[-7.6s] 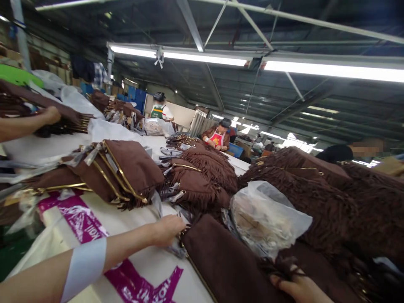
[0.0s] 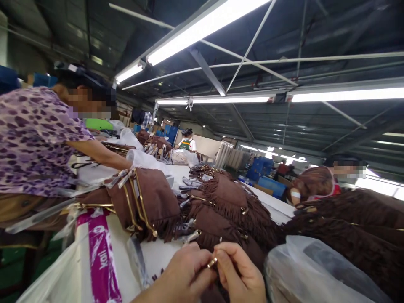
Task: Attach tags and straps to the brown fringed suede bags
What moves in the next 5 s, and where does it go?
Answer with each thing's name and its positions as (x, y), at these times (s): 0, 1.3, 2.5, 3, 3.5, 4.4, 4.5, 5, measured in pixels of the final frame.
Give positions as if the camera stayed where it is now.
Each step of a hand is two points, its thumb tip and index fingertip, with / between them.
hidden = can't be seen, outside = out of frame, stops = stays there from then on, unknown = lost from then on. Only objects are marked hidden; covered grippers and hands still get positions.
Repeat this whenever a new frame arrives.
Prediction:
brown fringed suede bag: (211, 295) (211, 295) (211, 295) outside outside outside outside outside
plastic-wrapped strap with gold clasp: (213, 264) (203, 262) (210, 284) outside hidden outside outside outside
left hand: (214, 272)/(218, 287) (200, 247)/(205, 251) (238, 234)/(223, 242) outside outside outside outside outside
right hand: (220, 249)/(212, 256) (211, 254)/(209, 268) (224, 251)/(223, 242) outside/(346, 301) outside outside outside outside

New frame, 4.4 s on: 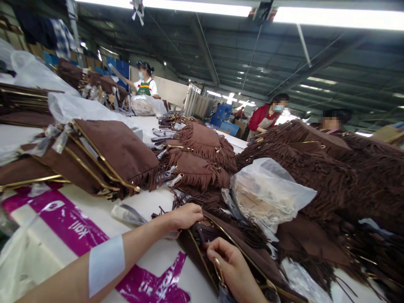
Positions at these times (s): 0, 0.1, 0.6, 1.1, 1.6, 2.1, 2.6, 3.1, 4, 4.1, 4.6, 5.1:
plastic-wrapped strap with gold clasp: (223, 291) (223, 290) (223, 286) (224, 283) (216, 287) (211, 285) (210, 277) (207, 275) (206, 279) stops
left hand: (201, 218)/(200, 223) (201, 219)/(200, 222) (200, 233)/(202, 237) (207, 241)/(203, 235) (209, 248)/(203, 237) (201, 237)/(202, 243) (206, 232)/(208, 240) (213, 227)/(209, 229) (209, 241)/(208, 243) stops
right hand: (204, 249)/(213, 260) (203, 248)/(210, 259) (211, 242)/(212, 253) (215, 235)/(218, 247) (207, 251)/(205, 258) (201, 243)/(204, 252) (219, 246)/(217, 240) (219, 245)/(217, 246) (218, 241)/(214, 244) (219, 241)/(214, 245) (216, 240)/(213, 248) (216, 241)/(213, 250)

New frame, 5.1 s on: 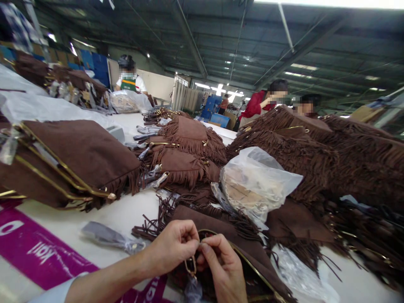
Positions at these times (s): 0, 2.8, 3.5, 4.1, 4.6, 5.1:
brown fringed suede bag: (227, 248) (205, 236) (211, 229) (201, 157) (190, 199) (190, 199)
plastic-wrapped strap with gold clasp: (193, 288) (227, 263) hidden hidden hidden hidden
left hand: (195, 245)/(196, 248) outside/(289, 286) (155, 261)/(180, 242) (207, 179)/(201, 167) unknown

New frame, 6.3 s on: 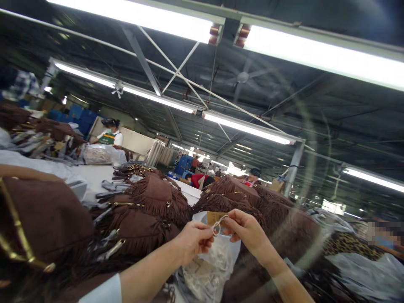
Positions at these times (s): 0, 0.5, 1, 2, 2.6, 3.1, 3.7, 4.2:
brown fringed suede bag: (139, 295) (139, 295) (139, 295) outside outside outside outside outside
brown paper hang tag with string: (217, 222) outside outside outside outside outside outside hidden
left hand: (219, 234)/(215, 237) (200, 273)/(196, 291) (188, 294)/outside outside outside/(154, 302) outside/(159, 291) outside outside
right hand: (223, 218)/(224, 223) outside outside outside outside outside outside outside

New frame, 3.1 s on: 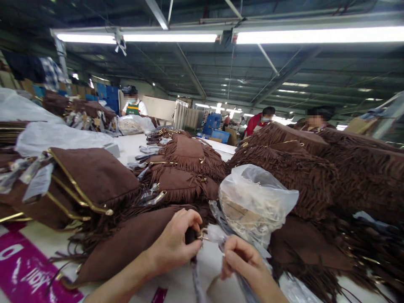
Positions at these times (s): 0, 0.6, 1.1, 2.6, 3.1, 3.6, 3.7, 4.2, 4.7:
brown paper hang tag with string: (216, 289) (243, 295) hidden hidden hidden hidden hidden (228, 275) (221, 262)
left hand: (195, 247)/(201, 236) (201, 260)/(203, 253) (200, 253)/(203, 244) (197, 230)/(196, 236) (208, 235)/(204, 244) (206, 242)/(204, 249) (207, 246)/(204, 251) (208, 237)/(201, 239) (210, 253)/(212, 249)
right hand: (221, 254)/(225, 267) (229, 254)/(229, 264) (210, 253)/(211, 268) (211, 258)/(210, 255) (206, 245)/(205, 256) (211, 245)/(211, 258) (213, 243)/(214, 257) (226, 273)/(222, 260) (225, 261)/(226, 255)

